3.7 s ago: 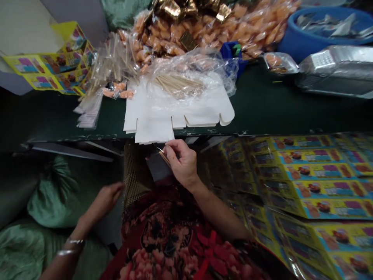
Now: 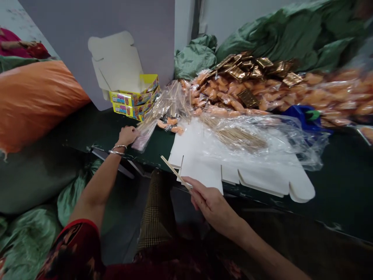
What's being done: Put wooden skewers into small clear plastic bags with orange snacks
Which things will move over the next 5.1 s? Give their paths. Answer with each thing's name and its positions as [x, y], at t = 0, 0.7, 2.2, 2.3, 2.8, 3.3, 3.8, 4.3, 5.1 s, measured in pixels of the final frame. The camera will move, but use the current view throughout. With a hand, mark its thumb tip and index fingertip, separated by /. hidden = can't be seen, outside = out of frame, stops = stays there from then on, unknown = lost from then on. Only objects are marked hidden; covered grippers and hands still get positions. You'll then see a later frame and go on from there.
pair of wooden skewers: [177, 174] [176, 161] [170, 128] [172, 131] [175, 136] [165, 147] [158, 143] [160, 142] [162, 137]
left hand: [138, 131]/[135, 131] [156, 143]/[156, 140] [152, 143]/[149, 143] [156, 143]/[152, 144] [153, 141]/[151, 140] [157, 144]/[156, 140] [159, 143]/[156, 140] [164, 149]/[162, 147] [166, 140]/[163, 140]
right hand: [191, 189]/[179, 179] [188, 171]/[180, 166] [172, 134]/[176, 141] [177, 137]/[181, 146] [182, 151]/[183, 144] [173, 152]/[175, 156] [164, 144]/[164, 142] [167, 144]/[164, 141] [169, 141]/[166, 141]

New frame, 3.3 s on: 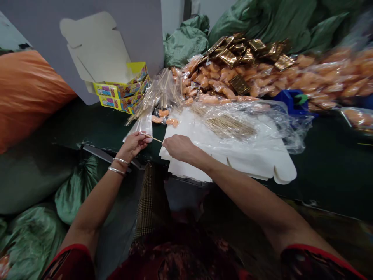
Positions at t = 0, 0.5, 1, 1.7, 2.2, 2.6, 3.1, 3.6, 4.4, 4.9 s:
pair of wooden skewers: [155, 139] [149, 136] [150, 135] [152, 129] [146, 125] [139, 120] [130, 114] [144, 137] [188, 211] [180, 211]
small clear plastic bag: [145, 128] [144, 125] [144, 127] [147, 124] [143, 127] [143, 131] [128, 112] [143, 135] [187, 204] [183, 207]
left hand: [148, 137]/[146, 134] [150, 136]/[147, 133] [154, 141]/[152, 139] [157, 132]/[154, 133] [158, 137]/[155, 135] [139, 137]/[136, 135] [118, 108]/[116, 107] unknown
right hand: [164, 144]/[166, 148] [155, 136]/[154, 135] [158, 136]/[155, 134] [160, 134]/[157, 133] [148, 116]/[150, 117] [149, 132]/[146, 125] [138, 137]/[140, 131] [182, 125]/[171, 123] [186, 191]/[181, 191] [185, 196]/[180, 199]

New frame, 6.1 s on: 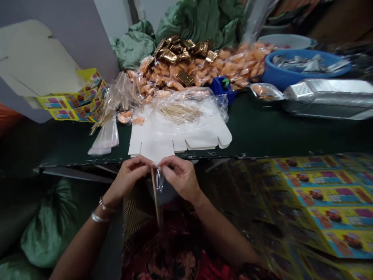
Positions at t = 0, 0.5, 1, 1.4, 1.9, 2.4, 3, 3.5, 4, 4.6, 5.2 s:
pair of wooden skewers: [156, 198] [137, 116] [129, 78] hidden hidden hidden hidden hidden hidden hidden hidden
small clear plastic bag: [159, 188] [137, 117] [127, 83] hidden hidden hidden hidden hidden hidden hidden hidden
pair of wooden skewers: hidden hidden hidden [165, 103] [160, 133] [142, 121] [138, 133] [129, 132] [118, 145] [115, 139] hidden
right hand: [164, 165]/[160, 166] [180, 122]/[175, 119] [184, 107]/[182, 109] [170, 104]/[172, 110] [173, 155]/[173, 166] [150, 133]/[144, 130] [136, 143]/[139, 150] [137, 145]/[142, 153] [124, 143]/[121, 150] [117, 136]/[116, 134] [107, 122]/[116, 117]

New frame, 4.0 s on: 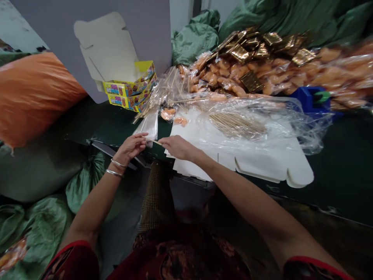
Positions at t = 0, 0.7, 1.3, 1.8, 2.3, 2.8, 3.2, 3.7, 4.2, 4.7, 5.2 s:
pair of wooden skewers: [156, 142] [154, 135] hidden hidden [196, 240] [204, 250] [199, 247] [200, 255] [198, 258] [197, 258] [195, 232]
small clear plastic bag: [146, 127] [146, 126] [145, 131] [138, 154] [202, 245] [210, 258] [200, 247] [203, 256] [199, 261] [196, 255] [193, 228]
right hand: [163, 143]/[158, 148] [156, 133]/[155, 130] [151, 117]/[159, 113] [124, 164]/[127, 156] [182, 190]/[176, 193] [189, 192]/[175, 190] [192, 190]/[182, 191] [194, 198]/[181, 191] [191, 202]/[179, 193] [188, 203]/[176, 197] [189, 192]/[183, 190]

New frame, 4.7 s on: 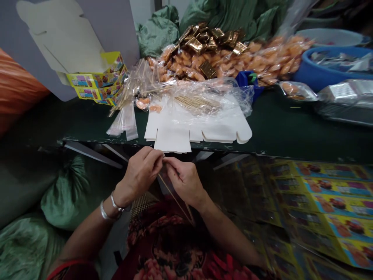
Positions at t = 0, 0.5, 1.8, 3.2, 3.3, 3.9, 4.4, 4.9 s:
pair of wooden skewers: [178, 200] [176, 185] [164, 190] hidden hidden hidden hidden hidden
small clear plastic bag: [174, 191] [171, 178] [163, 183] hidden hidden hidden hidden hidden
pair of wooden skewers: hidden hidden hidden hidden hidden [215, 109] [223, 141] [170, 139]
left hand: [162, 155]/[165, 157] [128, 186]/[133, 183] [153, 163]/[152, 156] [130, 48]/[127, 36] [133, 51]/[129, 35] [205, 147]/[206, 144] [229, 135]/[225, 138] [199, 164]/[193, 173]
right hand: [167, 165]/[157, 164] [167, 157]/[163, 159] [164, 160]/[165, 157] [206, 99]/[202, 101] [206, 96]/[201, 98] [227, 115]/[224, 122] [233, 155]/[231, 163] [175, 153]/[171, 154]

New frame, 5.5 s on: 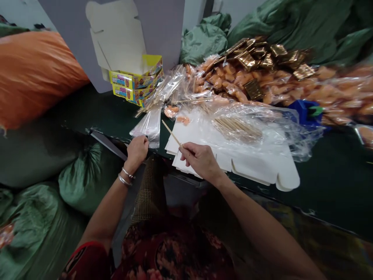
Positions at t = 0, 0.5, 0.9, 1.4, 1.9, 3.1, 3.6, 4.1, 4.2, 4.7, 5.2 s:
pair of wooden skewers: [174, 136] [161, 147] [160, 150] [155, 141] hidden [192, 256] [200, 228] [201, 233] [207, 234] [199, 253] [183, 219]
small clear plastic bag: [150, 127] [152, 127] [153, 129] [152, 127] [151, 127] [190, 238] [199, 223] [186, 203] [200, 223] [195, 242] [182, 213]
left hand: [146, 142]/[147, 145] [145, 141]/[144, 142] [152, 144]/[150, 141] [157, 143]/[154, 137] [166, 142]/[161, 141] [178, 181]/[173, 174] [195, 184]/[192, 182] [164, 158]/[165, 161] [136, 152]/[139, 149] [196, 198]/[200, 193] [165, 175]/[165, 179]
right hand: [180, 149]/[179, 156] [173, 154]/[162, 151] [172, 154]/[162, 154] [163, 145]/[160, 145] [155, 135]/[162, 124] [172, 184]/[168, 178] [189, 183]/[179, 185] [188, 187]/[178, 189] [194, 187]/[186, 187] [189, 196]/[178, 187] [189, 203]/[178, 194]

